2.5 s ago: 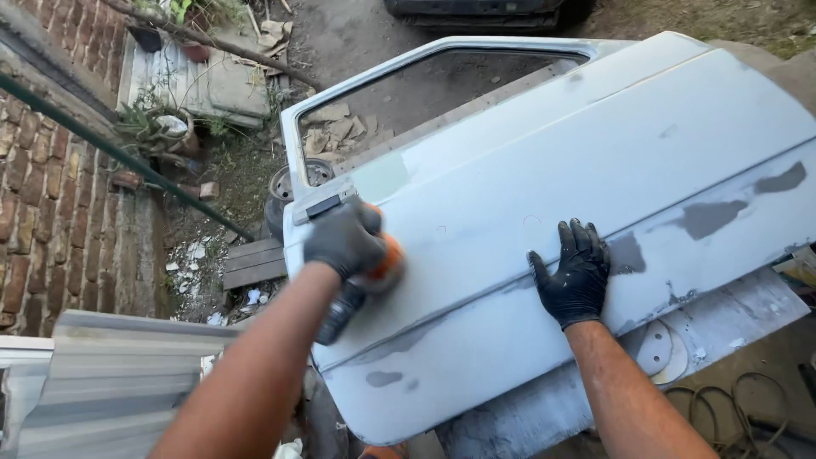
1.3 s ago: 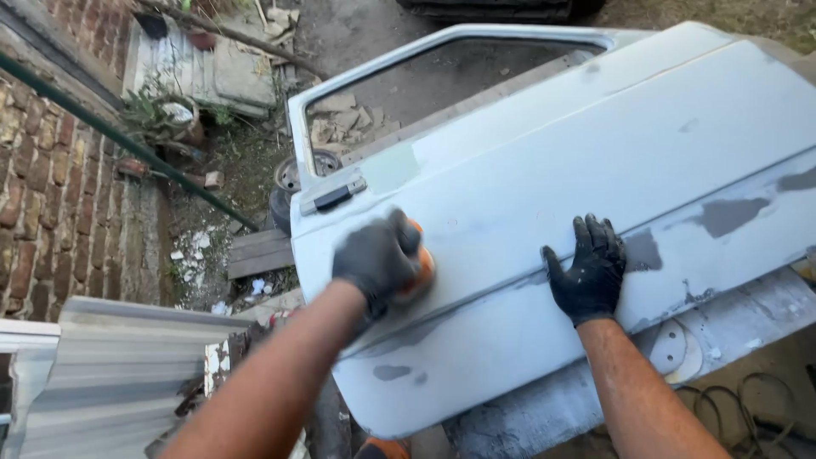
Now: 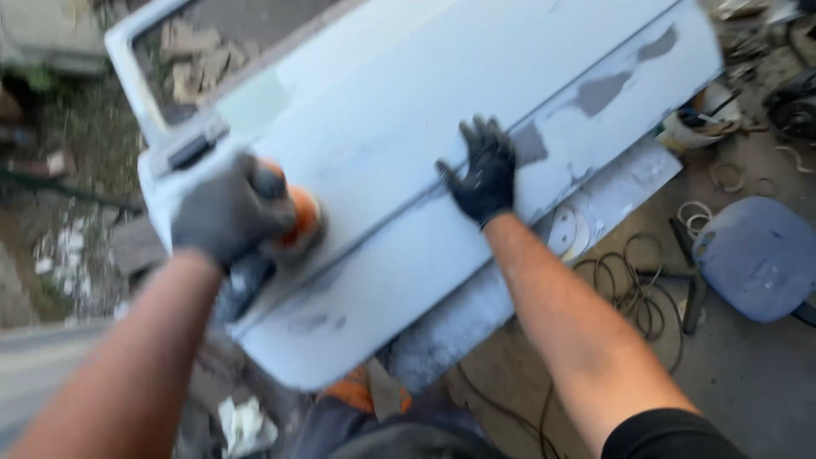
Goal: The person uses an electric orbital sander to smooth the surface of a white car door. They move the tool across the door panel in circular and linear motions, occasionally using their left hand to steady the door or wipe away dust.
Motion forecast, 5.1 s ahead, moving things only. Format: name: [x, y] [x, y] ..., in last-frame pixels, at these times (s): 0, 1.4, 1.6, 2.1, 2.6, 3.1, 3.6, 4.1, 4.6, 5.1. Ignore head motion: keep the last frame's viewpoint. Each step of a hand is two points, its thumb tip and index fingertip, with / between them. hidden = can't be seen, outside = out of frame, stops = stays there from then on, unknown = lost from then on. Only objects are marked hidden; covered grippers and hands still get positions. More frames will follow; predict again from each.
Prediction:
orange and black orbital sander: [274, 223] [269, 199] [284, 246] [279, 265] [315, 214] [307, 260] [323, 210] [269, 269] [290, 222] [282, 270]
left hand: [294, 216]/[261, 181] [275, 181]/[261, 153] [265, 191]/[286, 191] [218, 276]/[218, 268] [238, 238]/[196, 212] stops
right hand: [442, 160]/[465, 124] [337, 259]/[354, 194] [294, 266]/[315, 179] [263, 276]/[289, 206] [302, 221]/[326, 173] [301, 277]/[328, 224] [309, 229]/[330, 172] [266, 277]/[281, 236] [277, 237]/[303, 204] [274, 281]/[298, 234]

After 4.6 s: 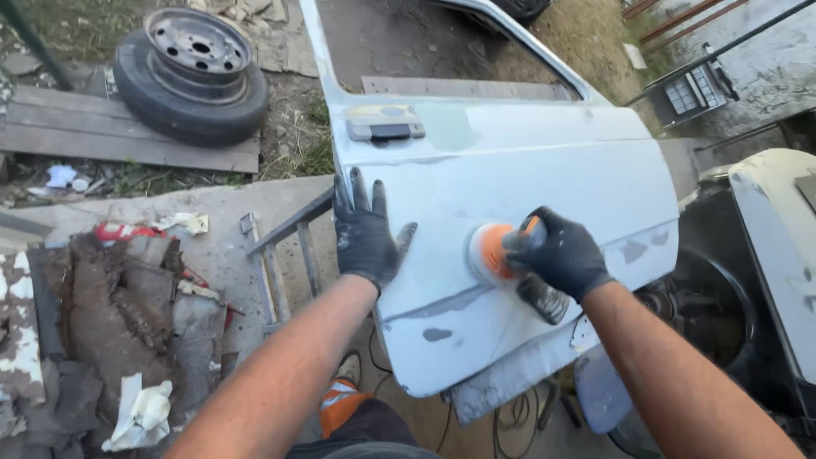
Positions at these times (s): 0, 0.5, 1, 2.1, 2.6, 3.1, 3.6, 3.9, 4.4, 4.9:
orange and black orbital sander: [511, 250] [481, 282] [512, 252] [463, 275] [484, 252] [508, 246] [506, 254] [489, 230] [489, 221] [495, 214]
left hand: [415, 224]/[378, 181] [414, 224]/[379, 182] [415, 223]/[378, 182] [410, 222]/[380, 184] [409, 223]/[387, 186] [398, 221]/[396, 192] stops
right hand: [503, 258]/[521, 240] [485, 291]/[502, 259] [504, 266]/[523, 243] [468, 277]/[484, 248] [477, 261]/[497, 235] [496, 246]/[521, 219] [494, 251]/[517, 232] [481, 230]/[503, 206] [476, 229]/[498, 199] [487, 215]/[502, 195]

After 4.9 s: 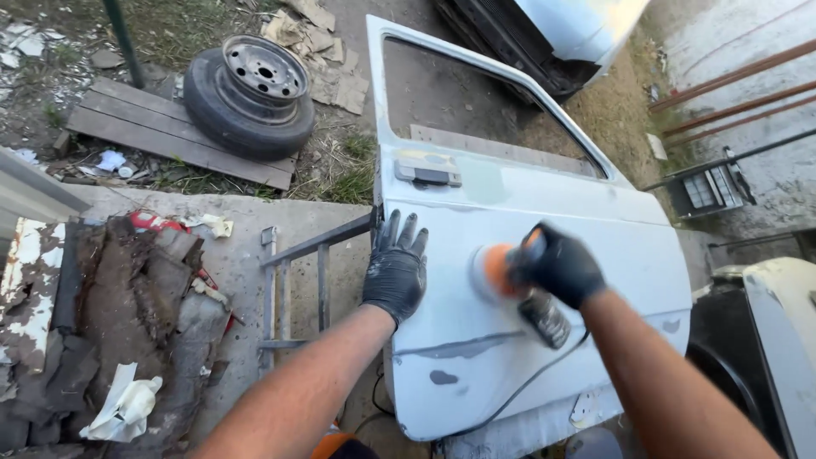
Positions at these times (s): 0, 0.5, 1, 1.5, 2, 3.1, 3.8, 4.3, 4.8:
orange and black orbital sander: [514, 270] [499, 276] [499, 273] [498, 276] [501, 266] [493, 272] [498, 272] [503, 303] [498, 306]
right hand: [506, 270]/[523, 253] [490, 278]/[511, 255] [489, 268]/[507, 249] [493, 275]/[510, 254] [496, 266]/[512, 251] [483, 271]/[502, 254] [495, 279]/[513, 262] [502, 304]/[518, 280] [492, 311]/[512, 283]

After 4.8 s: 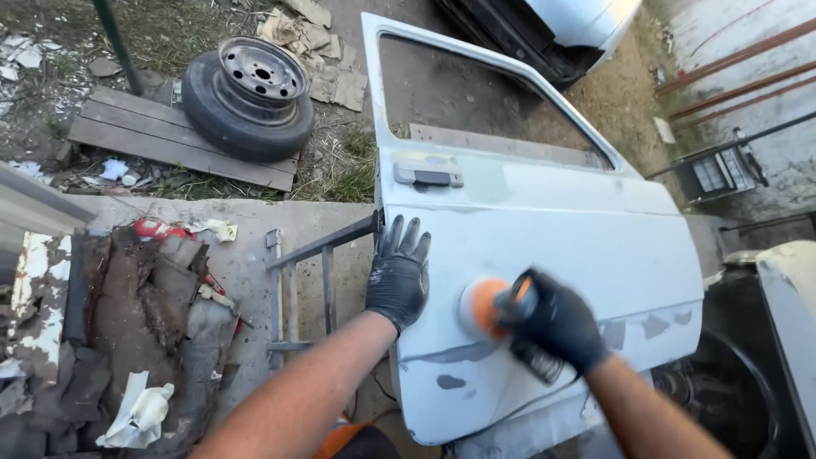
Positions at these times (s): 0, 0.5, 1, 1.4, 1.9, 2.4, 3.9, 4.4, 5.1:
orange and black orbital sander: [502, 307] [512, 289] [525, 286] [523, 287] [504, 278] [504, 277] [512, 259] [507, 262] [511, 243]
left hand: [422, 263]/[426, 237] [422, 262]/[425, 236] [421, 263]/[424, 237] [422, 262]/[425, 235] [422, 261]/[424, 235] [421, 261]/[425, 236] [423, 259]/[426, 235] [423, 261]/[425, 235] [437, 275]/[431, 233]
right hand: [496, 313]/[516, 284] [509, 301]/[532, 280] [519, 293]/[540, 273] [511, 294]/[536, 269] [501, 280]/[523, 256] [501, 281]/[525, 260] [502, 268]/[522, 244] [498, 270]/[517, 245] [511, 247]/[522, 222]

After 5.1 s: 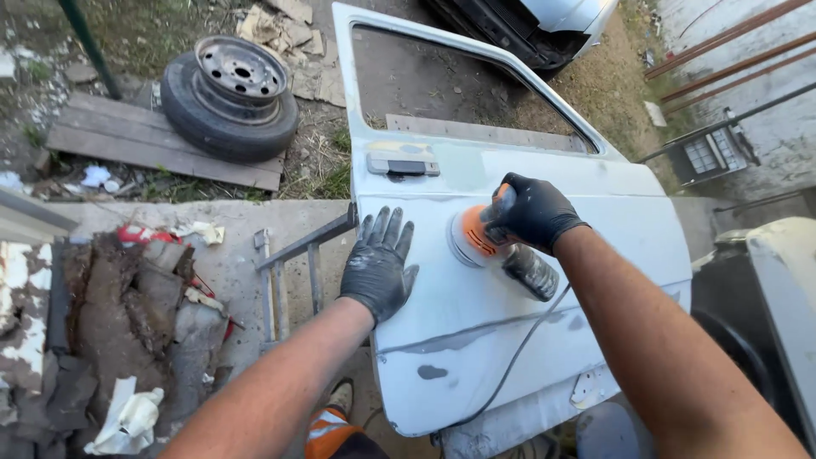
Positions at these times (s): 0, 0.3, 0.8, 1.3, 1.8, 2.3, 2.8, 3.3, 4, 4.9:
orange and black orbital sander: [491, 231] [509, 312] [537, 313] [512, 315] [472, 318] [472, 290] [436, 304] [438, 281] [417, 301] [421, 285]
left hand: [418, 266]/[411, 224] [437, 277]/[430, 228] [470, 357]/[475, 307] [469, 246]/[465, 212] [406, 287]/[407, 247] [391, 316]/[388, 271] [395, 361]/[358, 283] [393, 339]/[372, 259] [410, 399]/[397, 375] [408, 391]/[370, 389]
right hand: [490, 235]/[502, 210] [506, 321]/[523, 299] [535, 321]/[551, 303] [508, 329]/[526, 300] [473, 332]/[485, 295] [465, 301]/[481, 266] [433, 308]/[450, 280] [430, 286]/[451, 257] [411, 299]/[434, 271] [411, 285]/[435, 250]

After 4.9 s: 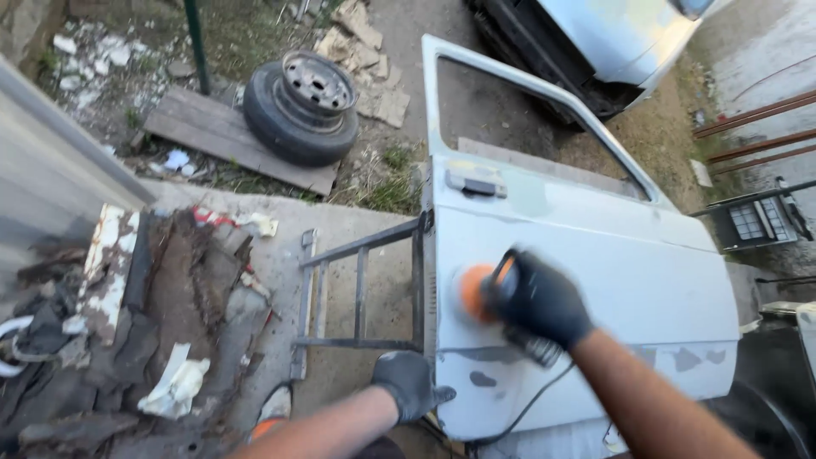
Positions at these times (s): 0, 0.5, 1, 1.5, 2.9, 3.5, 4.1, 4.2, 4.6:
orange and black orbital sander: [490, 293] [504, 287] [524, 309] [501, 277] [482, 296] [509, 310] [513, 308] [506, 291] [505, 293]
left hand: [458, 394]/[419, 387] [559, 378]/[519, 266] [516, 331]/[527, 272] [524, 271]/[515, 250] [506, 289]/[478, 273] [532, 299]/[505, 279] [528, 305]/[509, 286] [521, 284]/[507, 266] [519, 282]/[509, 265]
right hand: [483, 291]/[505, 264] [521, 265]/[520, 261] [534, 286]/[523, 272] [557, 338]/[566, 311] [622, 370]/[654, 360] stops

